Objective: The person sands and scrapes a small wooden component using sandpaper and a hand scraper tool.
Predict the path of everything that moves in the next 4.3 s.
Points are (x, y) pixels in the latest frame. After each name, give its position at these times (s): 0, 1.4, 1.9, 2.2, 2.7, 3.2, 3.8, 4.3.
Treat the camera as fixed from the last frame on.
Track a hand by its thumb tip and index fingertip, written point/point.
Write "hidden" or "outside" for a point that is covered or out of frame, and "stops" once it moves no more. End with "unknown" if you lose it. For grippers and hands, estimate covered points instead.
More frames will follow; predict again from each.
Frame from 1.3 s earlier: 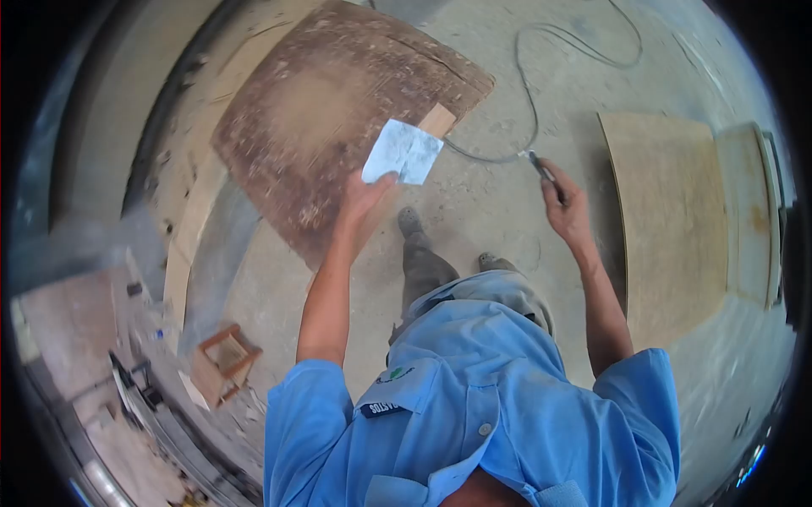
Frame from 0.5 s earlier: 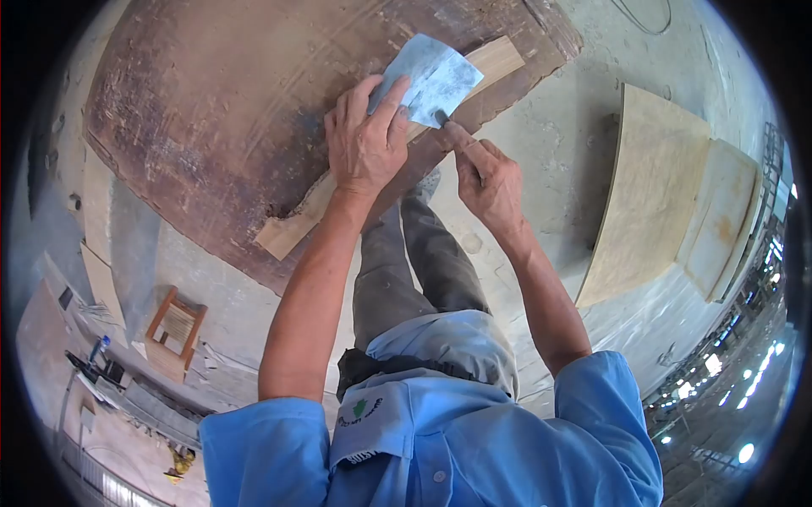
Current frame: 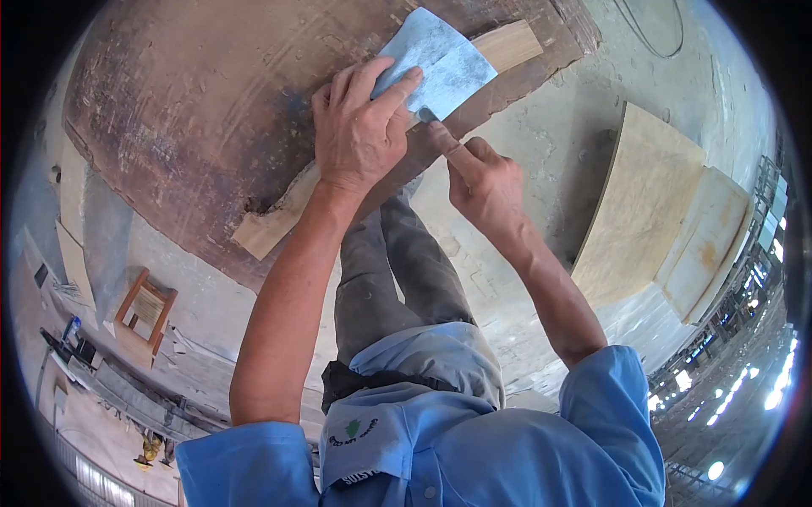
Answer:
light blue sandpaper sheet: (434, 65) (436, 52) (435, 54) (436, 47) (439, 47) (435, 40) (439, 37) (441, 38)
metal hand scraper: (433, 123) (440, 104) (494, 54) (489, 56) (479, 59) (470, 62) (486, 55) (500, 100)
left hand: (399, 100)/(420, 74) (400, 87)/(416, 58) (399, 87)/(413, 59) (402, 82)/(418, 58) (402, 80)/(420, 53) (393, 77)/(408, 51) (396, 69)/(413, 42) (411, 68)/(417, 42)
right hand: (460, 157)/(432, 129) (475, 140)/(447, 119) (504, 91)/(490, 63) (477, 132)/(448, 113) (487, 112)/(465, 91) (488, 93)/(458, 60) (505, 83)/(483, 59) (505, 84)/(480, 69)

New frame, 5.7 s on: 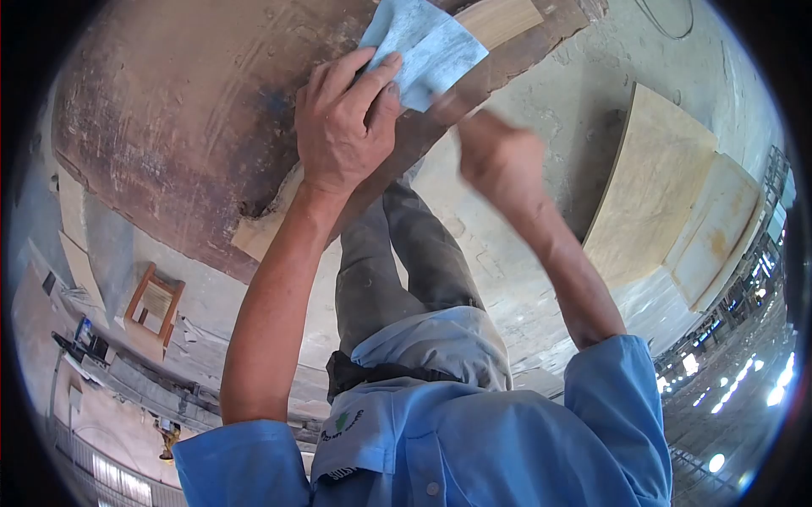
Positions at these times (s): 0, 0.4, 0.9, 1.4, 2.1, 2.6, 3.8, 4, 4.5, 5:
light blue sandpaper sheet: (424, 53) (422, 43) (428, 36) (431, 43) (422, 30) (421, 37) (422, 60) (424, 64) (423, 74) (423, 71)
metal hand scraper: (438, 100) (432, 93) (446, 73) (481, 57) (461, 60) (434, 95) (437, 110) (436, 114) (462, 100) (449, 110)
left hand: (394, 84)/(401, 58) (383, 76)/(394, 48) (391, 68)/(403, 37) (389, 82)/(404, 51) (383, 74)/(395, 41) (382, 86)/(393, 52) (381, 103)/(395, 71) (382, 106)/(396, 74) (385, 118)/(398, 86) (379, 114)/(393, 85)
right hand: (488, 107)/(458, 73) (473, 128)/(438, 94) (481, 102)/(442, 71) (495, 95)/(468, 62) (483, 93)/(461, 53) (470, 134)/(434, 92) (467, 142)/(437, 110) (475, 144)/(443, 104) (474, 154)/(445, 119) (470, 147)/(443, 105)

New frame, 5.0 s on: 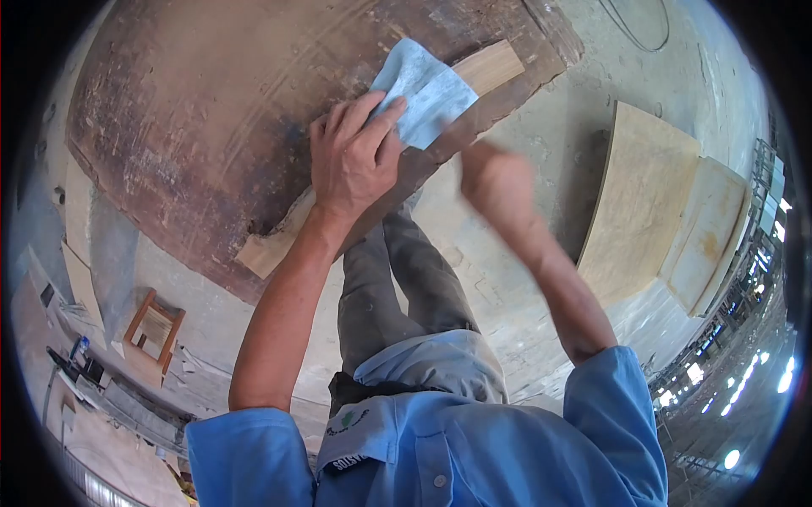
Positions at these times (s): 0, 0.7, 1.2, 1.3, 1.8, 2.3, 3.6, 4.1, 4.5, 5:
light blue sandpaper sheet: (424, 93) (422, 86) (454, 98) stops
metal hand scraper: (447, 127) (427, 131) (702, 416) (692, 481) hidden hidden outside outside outside (616, 465)
left hand: (387, 131)/(398, 104) (390, 125)/(404, 99) (514, 150)/(522, 78) (686, 398)/(744, 329) unknown
right hand: (467, 160)/(441, 122) (459, 165)/(431, 129) (713, 422)/(696, 403) (704, 479)/(687, 475) unknown

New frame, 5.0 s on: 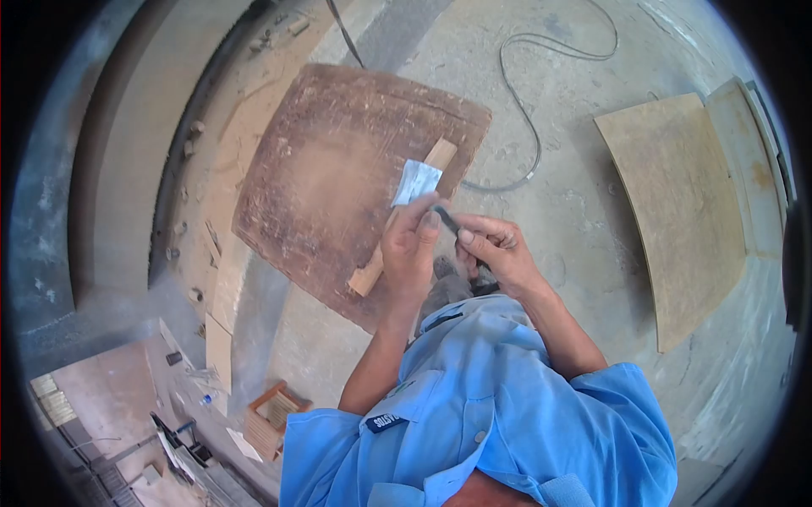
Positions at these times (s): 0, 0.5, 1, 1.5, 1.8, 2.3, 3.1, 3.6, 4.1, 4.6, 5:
light blue sandpaper sheet: (416, 183) (413, 182) (418, 178) (416, 171) (414, 169) (413, 167) (413, 167) (411, 164) (411, 162) (412, 166) (416, 170)
metal hand scraper: (457, 232) (452, 206) (436, 187) (423, 182) (428, 169) (417, 181) (414, 182) (425, 160) (415, 180) (431, 156) (428, 168)
left hand: (436, 217)/(435, 195) (409, 206)/(390, 196) (419, 200)/(414, 183) (414, 192)/(409, 174) (413, 189)/(407, 170) (412, 188)/(406, 169) (413, 188)/(406, 170) (410, 183)/(404, 166) (409, 182)/(403, 165) (411, 187)/(406, 169) (413, 192)/(408, 172)
right hand: (464, 235)/(447, 221) (456, 214)/(446, 199) (442, 200)/(434, 183) (437, 192)/(425, 177) (433, 192)/(419, 178) (433, 185)/(419, 170) (435, 190)/(421, 178) (437, 186)/(420, 170) (435, 186)/(419, 171) (439, 180)/(426, 166) (439, 182)/(426, 166)

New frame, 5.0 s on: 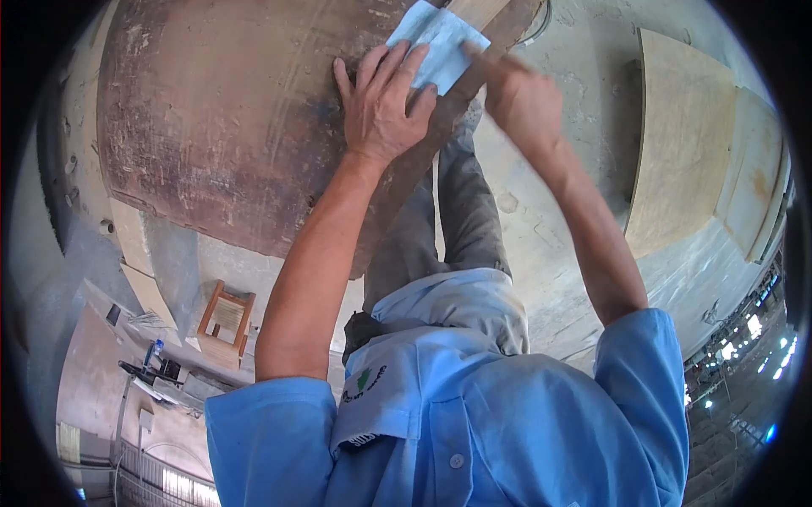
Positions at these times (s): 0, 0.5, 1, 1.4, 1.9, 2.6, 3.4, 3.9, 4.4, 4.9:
light blue sandpaper sheet: (438, 44) (440, 53) (442, 59) (443, 60) (443, 61) (441, 50) hidden hidden (445, 68) (445, 67)
metal hand scraper: (469, 49) (456, 77) (454, 83) (439, 92) (466, 70) (456, 75) (475, 65) (443, 101) (474, 80) (477, 78)
right hand: (487, 82)/(465, 45) (481, 111)/(452, 77) (487, 108)/(459, 75) (486, 114)/(455, 80) (497, 103)/(466, 74) (478, 108)/(459, 78) (485, 112)/(462, 70) (481, 117)/(459, 73) (477, 126)/(457, 87) (488, 115)/(469, 77)

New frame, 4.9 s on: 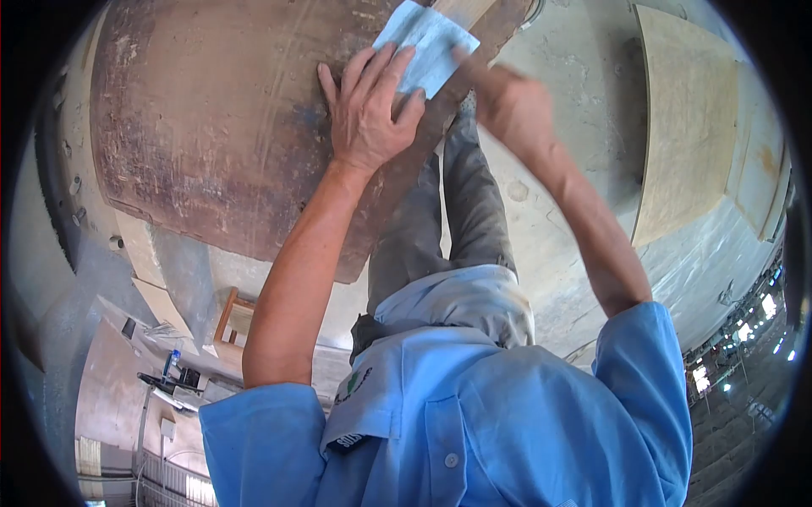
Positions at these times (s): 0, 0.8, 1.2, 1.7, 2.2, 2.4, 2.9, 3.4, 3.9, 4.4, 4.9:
light blue sandpaper sheet: (426, 47) (426, 52) (455, 77) (455, 77) hidden hidden hidden hidden hidden hidden hidden
metal hand scraper: (461, 55) (554, 58) (712, 406) (694, 498) hidden hidden hidden hidden hidden hidden hidden
left hand: (416, 98)/(410, 54) (417, 100)/(410, 52) (631, 213)/(633, 121) unknown
right hand: (478, 94)/(452, 55) (569, 88)/(556, 45) (721, 406)/(699, 407) (698, 492)/(689, 498) outside outside unknown

